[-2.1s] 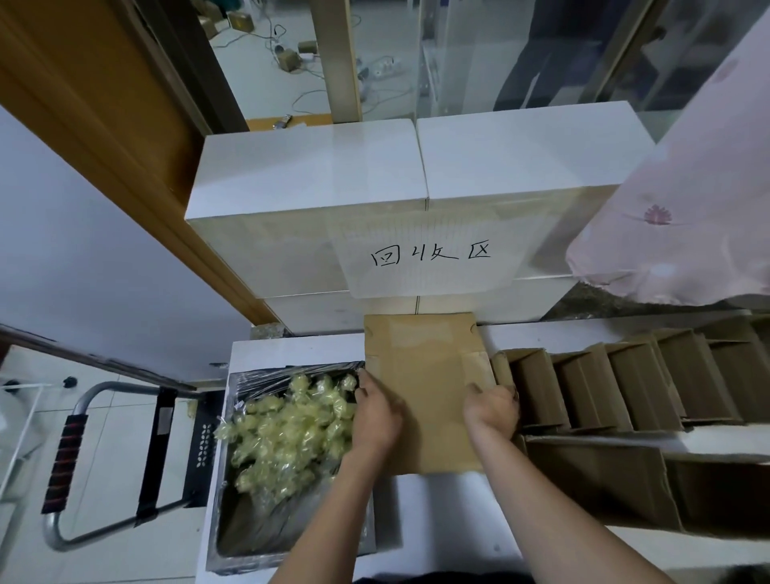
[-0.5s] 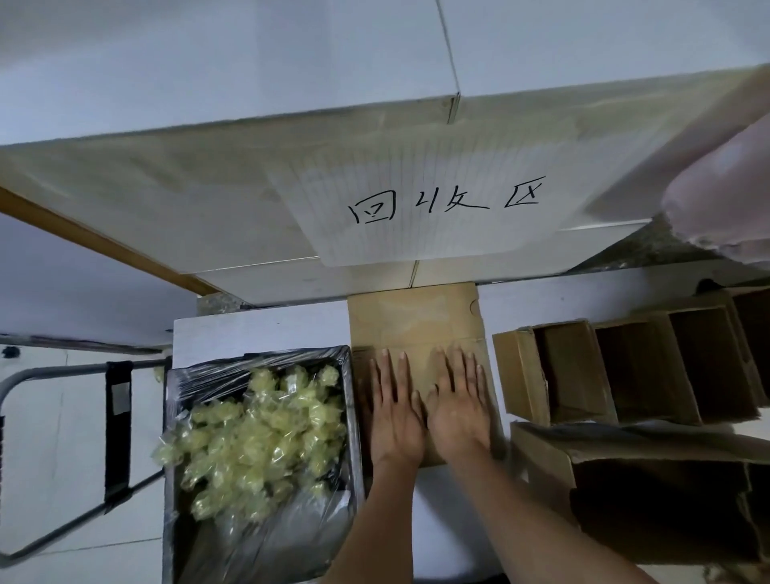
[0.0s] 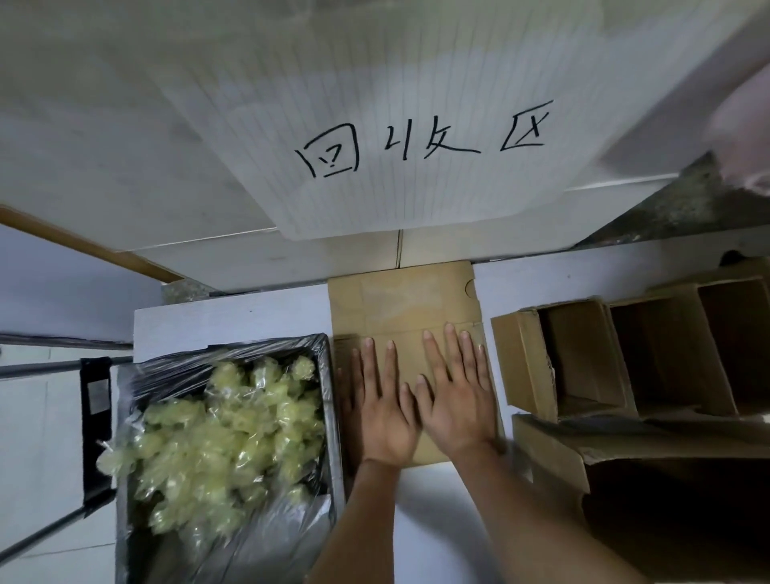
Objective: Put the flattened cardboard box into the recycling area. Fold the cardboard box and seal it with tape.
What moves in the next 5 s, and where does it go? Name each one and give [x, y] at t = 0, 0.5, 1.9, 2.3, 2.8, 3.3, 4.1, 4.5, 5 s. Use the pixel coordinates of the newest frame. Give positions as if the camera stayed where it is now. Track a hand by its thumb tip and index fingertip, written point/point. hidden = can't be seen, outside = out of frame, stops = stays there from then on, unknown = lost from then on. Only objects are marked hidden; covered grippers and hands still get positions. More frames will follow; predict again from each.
flattened cardboard box: [411, 361] [415, 378] stops
left hand: [404, 381]/[387, 346] [407, 375]/[388, 335] outside outside outside outside outside outside outside
right hand: [422, 375]/[436, 333] [428, 367]/[431, 318] outside outside outside outside outside outside outside

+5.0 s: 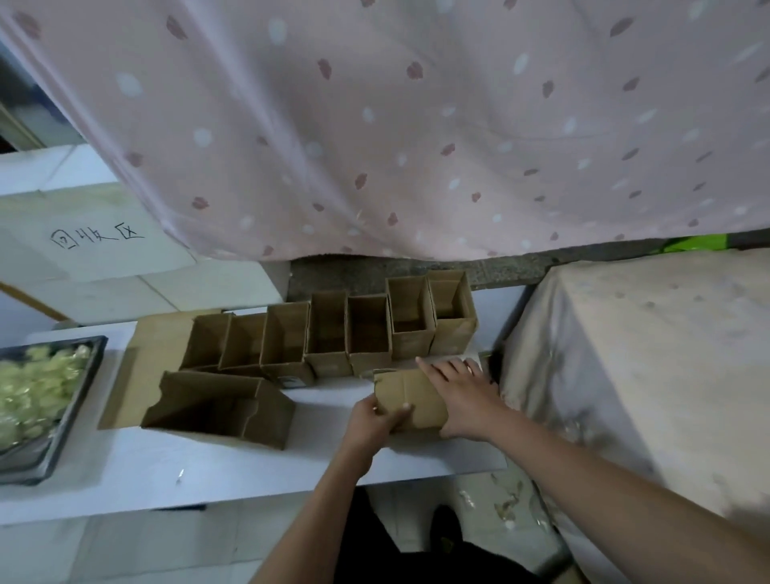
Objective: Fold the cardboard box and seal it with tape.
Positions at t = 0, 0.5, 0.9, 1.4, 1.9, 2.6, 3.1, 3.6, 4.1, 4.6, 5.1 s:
small brown cardboard box: [421, 401] [419, 400] [419, 406] [418, 407] [417, 406] [418, 407] [419, 406] [426, 398] [444, 395] [432, 395] [434, 394]
piece of clear packing tape: hidden hidden hidden hidden hidden [471, 401] [481, 398] [474, 380] [468, 373] [458, 380] [454, 383]
left hand: [413, 401]/[397, 395] [400, 398]/[369, 365] [438, 404]/[417, 370] [449, 413]/[418, 373] [449, 413]/[418, 373] [449, 413]/[418, 371] [459, 424]/[421, 372] [452, 420]/[450, 358] [439, 427]/[416, 369] [415, 429]/[392, 368] [445, 406]/[419, 367]
right hand: [436, 431]/[420, 353] [438, 433]/[440, 360] [446, 394]/[438, 373] [442, 391]/[442, 389] [443, 395]/[438, 389] [469, 394]/[478, 393] [488, 392]/[475, 384] [469, 383]/[471, 379] [466, 368]/[464, 365] [456, 371]/[452, 379] [454, 379]/[453, 377]

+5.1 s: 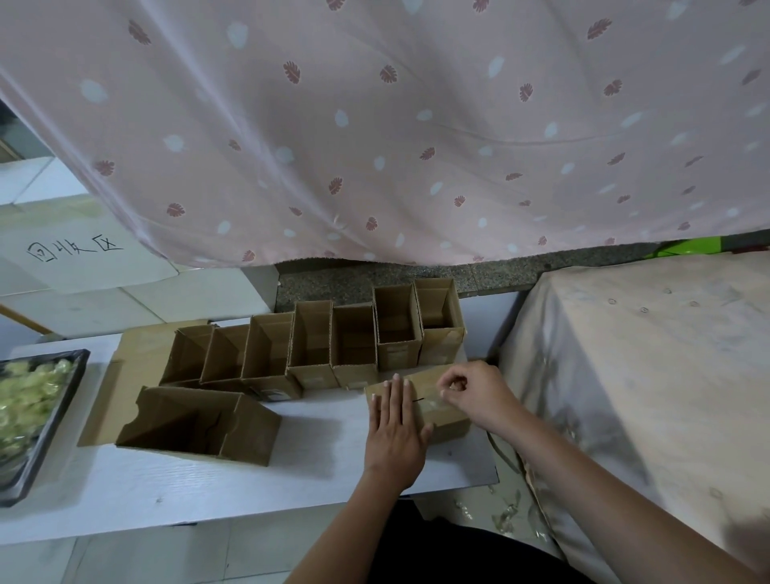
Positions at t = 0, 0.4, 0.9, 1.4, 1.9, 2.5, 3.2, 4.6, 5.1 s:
piece of clear packing tape: [438, 396] [438, 402] [434, 403] [441, 395] [442, 393] [458, 382] [464, 385] [467, 382] [443, 387]
left hand: [430, 420]/[404, 379] [430, 418]/[403, 379] [430, 419]/[403, 379] [430, 418]/[403, 378] [429, 419]/[403, 380] [429, 422]/[403, 381] [427, 421]/[400, 381] [424, 423]/[397, 381] [448, 415]/[436, 349]
right hand: [438, 391]/[436, 389] [442, 395]/[429, 399] [429, 405]/[438, 403] [442, 394]/[434, 388] [446, 393]/[427, 381] [457, 386]/[455, 388] [467, 389]/[457, 383] [468, 389]/[459, 367] [436, 401]/[436, 386]

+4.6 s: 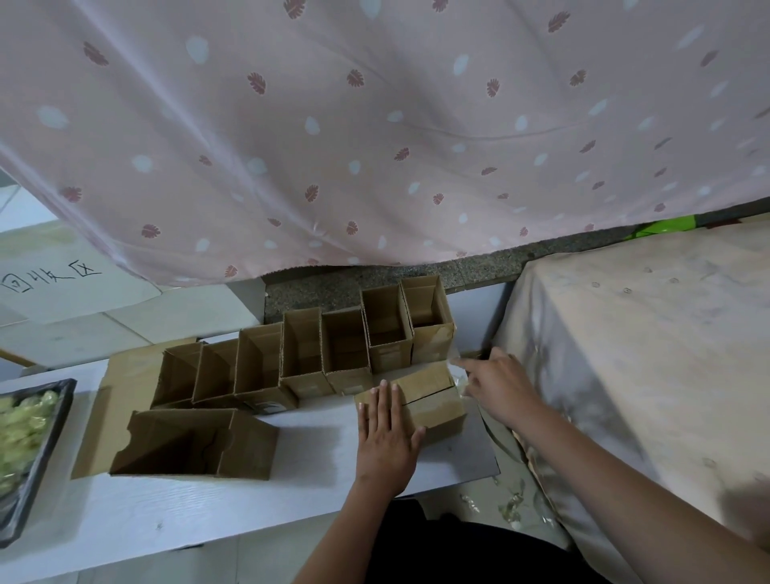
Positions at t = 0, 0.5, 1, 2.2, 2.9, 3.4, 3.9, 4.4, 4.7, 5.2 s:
small brown cardboard box: [411, 406] [411, 395] [439, 403] [452, 397] [453, 396] [459, 397] [430, 407] [426, 403] stops
piece of clear packing tape: [460, 378] [436, 385] [424, 389] [416, 397] [414, 395] [421, 395] [423, 372] [424, 378] [426, 382] [448, 372]
left hand: [420, 423]/[390, 383] [443, 413]/[426, 348] [447, 423]/[415, 358] [443, 426]/[409, 367] [442, 428]/[406, 374] [450, 428]/[413, 379] [427, 432]/[386, 381] [423, 432]/[390, 376] [423, 424]/[388, 369] [439, 412]/[411, 367]
right hand: [462, 385]/[451, 363] [430, 399]/[428, 385] [419, 391]/[424, 384] [418, 394]/[406, 386] [412, 391]/[411, 396] [418, 391]/[418, 395] [420, 367]/[413, 363] [429, 381]/[417, 377] [425, 392]/[419, 379] [446, 381]/[435, 354]

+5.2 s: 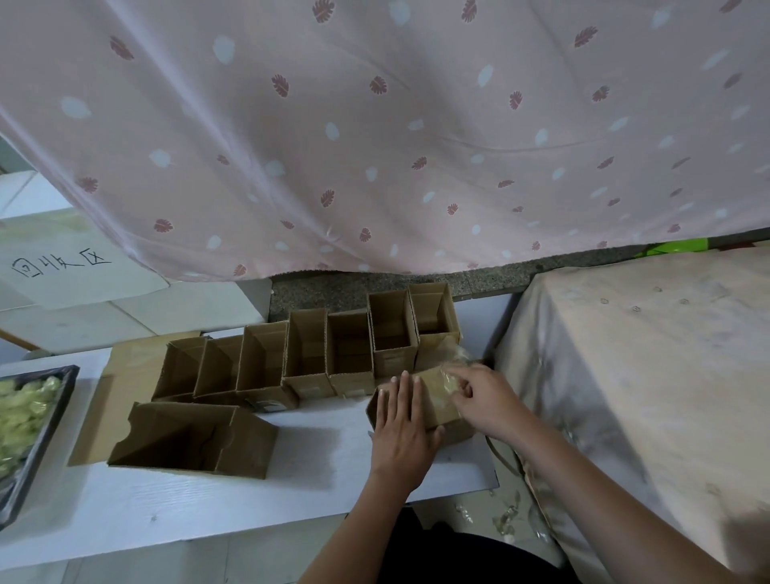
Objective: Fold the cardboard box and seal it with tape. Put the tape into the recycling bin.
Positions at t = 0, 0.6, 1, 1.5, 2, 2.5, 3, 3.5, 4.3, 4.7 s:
piece of clear packing tape: [454, 382] [467, 376] [467, 386] [446, 396] hidden hidden hidden outside outside outside
left hand: [441, 422]/[416, 375] [439, 422]/[422, 375] [441, 424]/[422, 377] [431, 418]/[411, 379] [400, 422]/[377, 385] [296, 443]/[268, 417] [101, 541]/[79, 513] outside outside outside
right hand: [451, 391]/[441, 363] [458, 383]/[462, 362] [456, 395]/[465, 394] [435, 398]/[440, 397] [425, 415]/[412, 389] [347, 413]/[334, 416] [134, 474]/[120, 518] outside outside outside

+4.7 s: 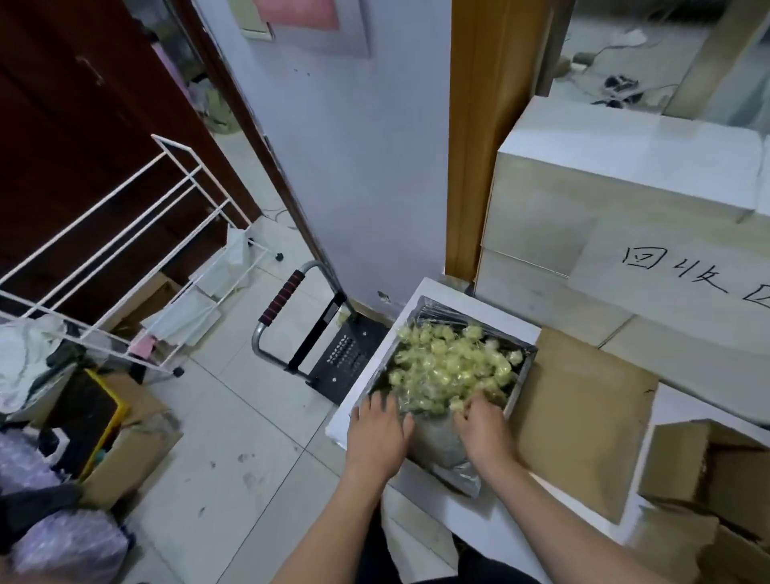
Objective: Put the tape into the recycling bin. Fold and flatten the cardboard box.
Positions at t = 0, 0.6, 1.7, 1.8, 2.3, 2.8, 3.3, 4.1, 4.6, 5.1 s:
left hand: [407, 408]/[391, 390] [378, 371]/[375, 353] [596, 535]/[584, 489] outside/[635, 541] outside outside outside outside outside outside
right hand: [454, 407]/[467, 410] [450, 403]/[449, 405] [642, 579]/outside outside outside outside outside outside outside outside

